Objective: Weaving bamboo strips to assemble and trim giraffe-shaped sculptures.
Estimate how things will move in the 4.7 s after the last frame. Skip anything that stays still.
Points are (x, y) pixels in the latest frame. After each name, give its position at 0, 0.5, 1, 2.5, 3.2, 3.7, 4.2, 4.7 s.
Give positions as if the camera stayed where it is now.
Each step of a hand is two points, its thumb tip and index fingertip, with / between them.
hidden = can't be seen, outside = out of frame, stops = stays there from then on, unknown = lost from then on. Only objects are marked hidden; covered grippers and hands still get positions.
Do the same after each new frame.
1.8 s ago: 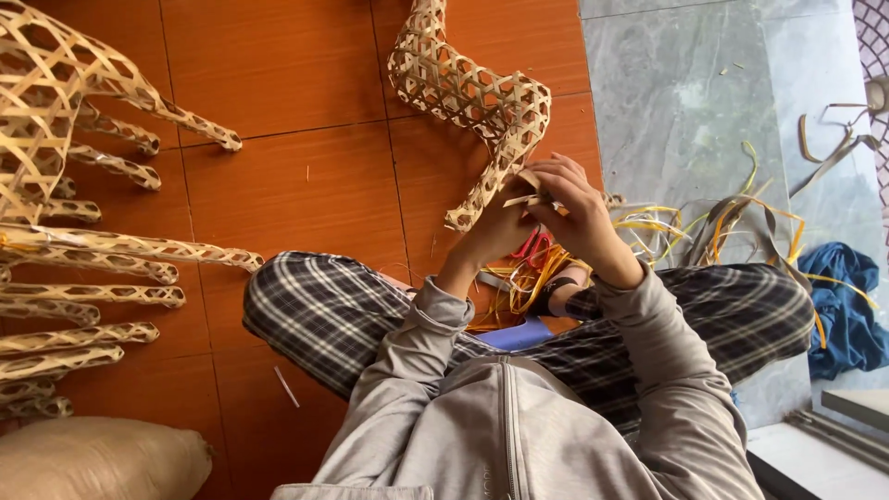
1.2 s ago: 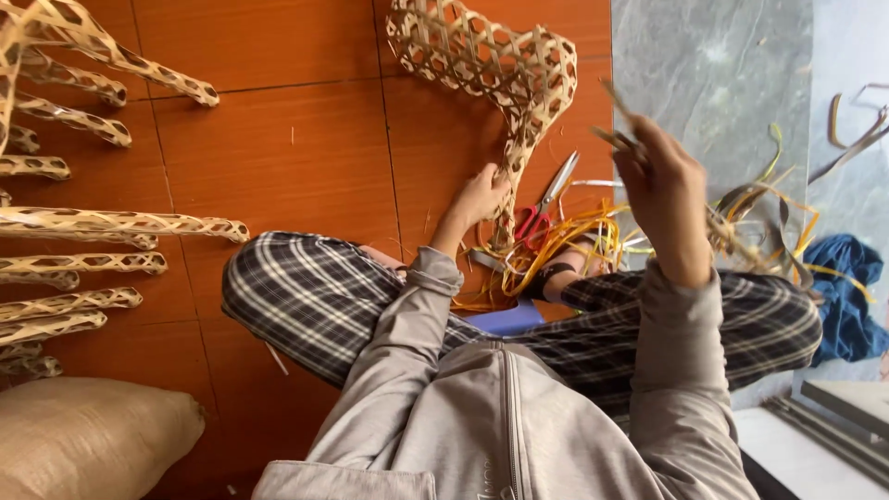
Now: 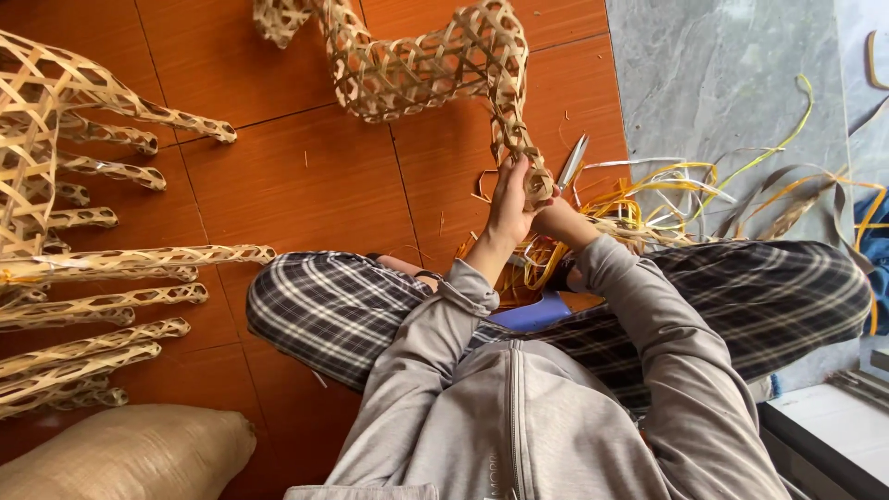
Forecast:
woven bamboo giraffe frame: (421, 72) (422, 114) (443, 121) (363, 22) (413, 43) (408, 28) (395, 27) (386, 26)
woven bamboo leg piece: hidden hidden (631, 207) (474, 155) (500, 147) (519, 166) (479, 137) (457, 135)
left hand: (519, 158)/(532, 158) (532, 184)/(540, 179) (364, 177)/(385, 179) (377, 119)/(309, 72) (422, 130)/(405, 107) (416, 129)/(376, 103) (397, 127)/(338, 86) (395, 126)/(328, 87)
right hand: (529, 209)/(526, 201) (544, 165)/(550, 155) (589, 175)/(585, 166) (458, 139)/(455, 124) (472, 120)/(490, 102) (455, 107)/(461, 97) (450, 118)/(457, 130) (437, 132)/(449, 106)

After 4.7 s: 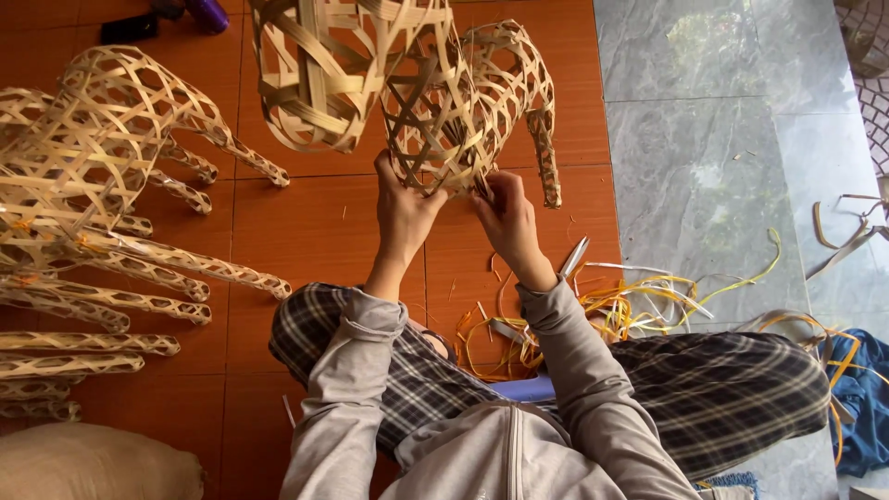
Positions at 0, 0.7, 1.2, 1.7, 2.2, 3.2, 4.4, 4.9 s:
woven bamboo giraffe frame: (456, 111) (448, 124) (434, 155) (449, 97) (468, 94) (463, 103) (434, 173) (442, 163)
woven bamboo leg piece: (493, 201) (488, 203) (484, 204) (484, 169) (490, 181) (480, 180) (493, 219) (506, 186)
left hand: (444, 185)/(397, 145) (445, 179)/(418, 148) (443, 171)/(438, 144) (434, 160)/(388, 116) (446, 169)/(402, 129) (446, 175)/(398, 134) (413, 205)/(431, 204) (415, 187)/(450, 180)
right hand: (477, 196)/(491, 178) (481, 171)/(478, 165) (484, 167)/(467, 153) (474, 175)/(474, 179) (484, 185)/(487, 169) (476, 187)/(488, 158) (496, 184)/(490, 172) (498, 191)/(504, 180)

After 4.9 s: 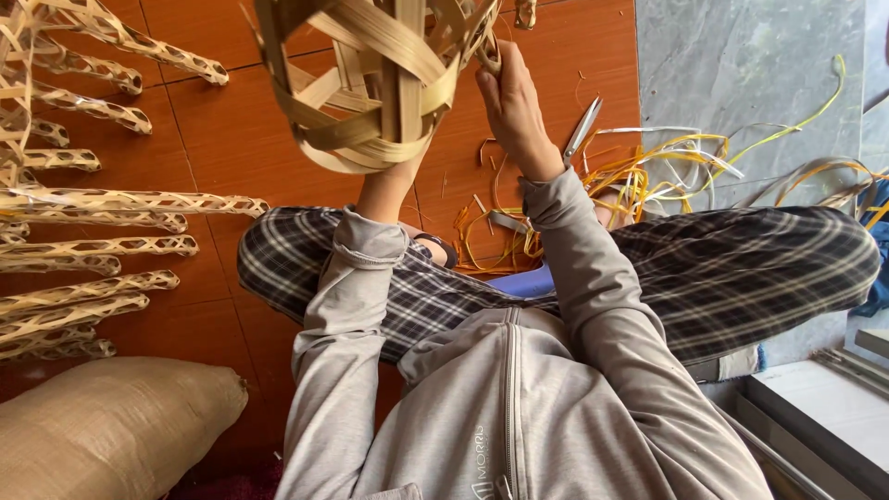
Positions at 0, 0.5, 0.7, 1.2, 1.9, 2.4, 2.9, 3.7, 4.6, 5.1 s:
woven bamboo giraffe frame: (403, 42) (391, 62) (400, 27) (508, 58) (500, 68) (503, 53) (512, 49) (514, 61) stops
woven bamboo leg piece: (490, 61) (488, 103) (483, 112) (498, 177) (516, 197) (499, 191) (499, 196) stops
yellow tying strip: hidden hidden hidden hidden hidden hidden hidden (564, 110) (524, 138) hidden
left hand: (377, 81)/(420, 62) (375, 88)/(416, 62) (401, 41)/outside (439, 102)/(406, 101) (475, 100)/(459, 105) (467, 97)/(455, 102) (487, 83)/(479, 67) (566, 116)/(573, 87) (541, 140)/(540, 140) (459, 139)/(461, 139)
right hand: (480, 69)/(487, 53) (474, 75)/(482, 62) (460, 120)/(479, 66) (477, 164)/(490, 149) (517, 148)/(505, 149) (509, 210)/(507, 208) (551, 146)/(559, 148) (568, 105)/(569, 96) (524, 159)/(528, 125) (505, 129)/(508, 129)

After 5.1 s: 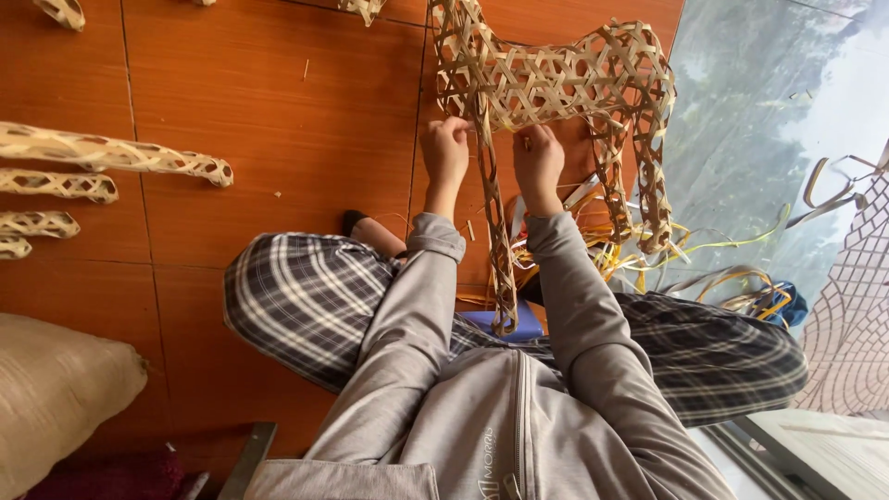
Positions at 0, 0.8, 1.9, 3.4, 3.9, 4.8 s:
woven bamboo giraffe frame: (549, 83) (568, 80) (561, 112) stops
woven bamboo leg piece: (493, 211) (527, 228) (550, 247) stops
yellow tying strip: hidden hidden (494, 117) (475, 123) (495, 129) (476, 113)
left hand: (464, 127)/(465, 128) (487, 126)/(493, 112) (491, 124)/(492, 113) (473, 124)/(470, 121) (484, 110)/(496, 113) (499, 101)/(496, 113)
right hand: (517, 133)/(520, 133) (500, 114)/(494, 121) (497, 117)/(497, 114) (489, 137)/(495, 118) (497, 127)/(502, 123) (471, 144)/(479, 138)

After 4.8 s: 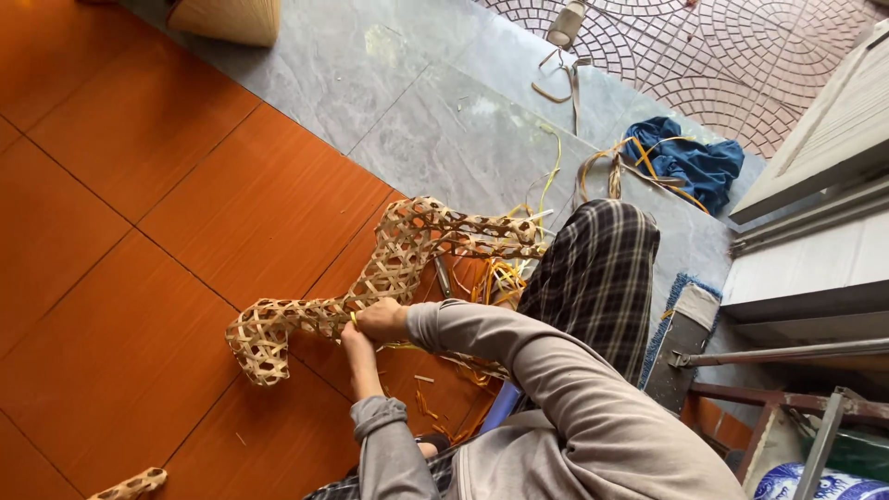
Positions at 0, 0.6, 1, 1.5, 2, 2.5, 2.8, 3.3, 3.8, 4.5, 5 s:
red-handled scissors: (443, 282) (443, 282) (443, 282) (443, 282) (443, 282) (443, 282) (443, 282) (443, 282) (452, 286) (470, 292) (409, 301)
yellow tying strip: (354, 321) (389, 301) (392, 274) (391, 272) (375, 304) (402, 286) (367, 289) (367, 301) (327, 295) (307, 281) (341, 276)
left hand: (360, 298)/(368, 303) (377, 309)/(374, 307) (372, 312)/(372, 302) (364, 305)/(365, 301) (374, 312)/(356, 300) (379, 307)/(373, 309) (378, 310)/(381, 308) (362, 299)/(370, 300) (313, 308)/(320, 305) (314, 301)/(322, 299) (339, 287)/(349, 287)
right hand: (367, 340)/(369, 330) (364, 309)/(374, 313) (357, 319)/(337, 306) (375, 311)/(365, 308) (377, 316)/(378, 312) (374, 304)/(373, 308) (372, 294)/(375, 289) (380, 269)/(357, 265) (453, 311)/(463, 298) (482, 303)/(474, 284) (409, 325)/(410, 293)

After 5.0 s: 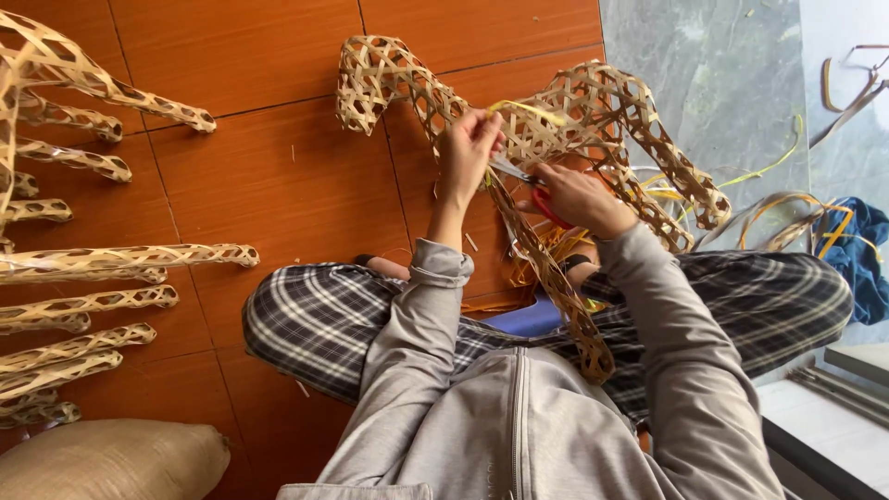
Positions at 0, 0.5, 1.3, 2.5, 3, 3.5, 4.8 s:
woven bamboo giraffe frame: (531, 132) (531, 132) (531, 132) outside outside outside (447, 24)
woven bamboo leg piece: (542, 264) (542, 264) (542, 264) (430, 169) (390, 193) (392, 203) (385, 232)
red-handled scissors: (535, 186) (589, 253) (492, 230) stops
yellow tying strip: (507, 107) (493, 99) (589, 164) (620, 127) (488, 133) (377, 100) (381, 151)
left hand: (497, 116)/(502, 124) (477, 111)/(484, 115) (561, 169)/(567, 164) outside (373, 65)/(361, 72) (355, 94)/(344, 90) (331, 85)/(345, 63)
right hand: (516, 206)/(536, 178) (569, 245)/(568, 244) (598, 164)/(587, 158) (616, 154)/(606, 158) (512, 156)/(502, 145) (396, 122)/(389, 50) (375, 161)/(382, 79)

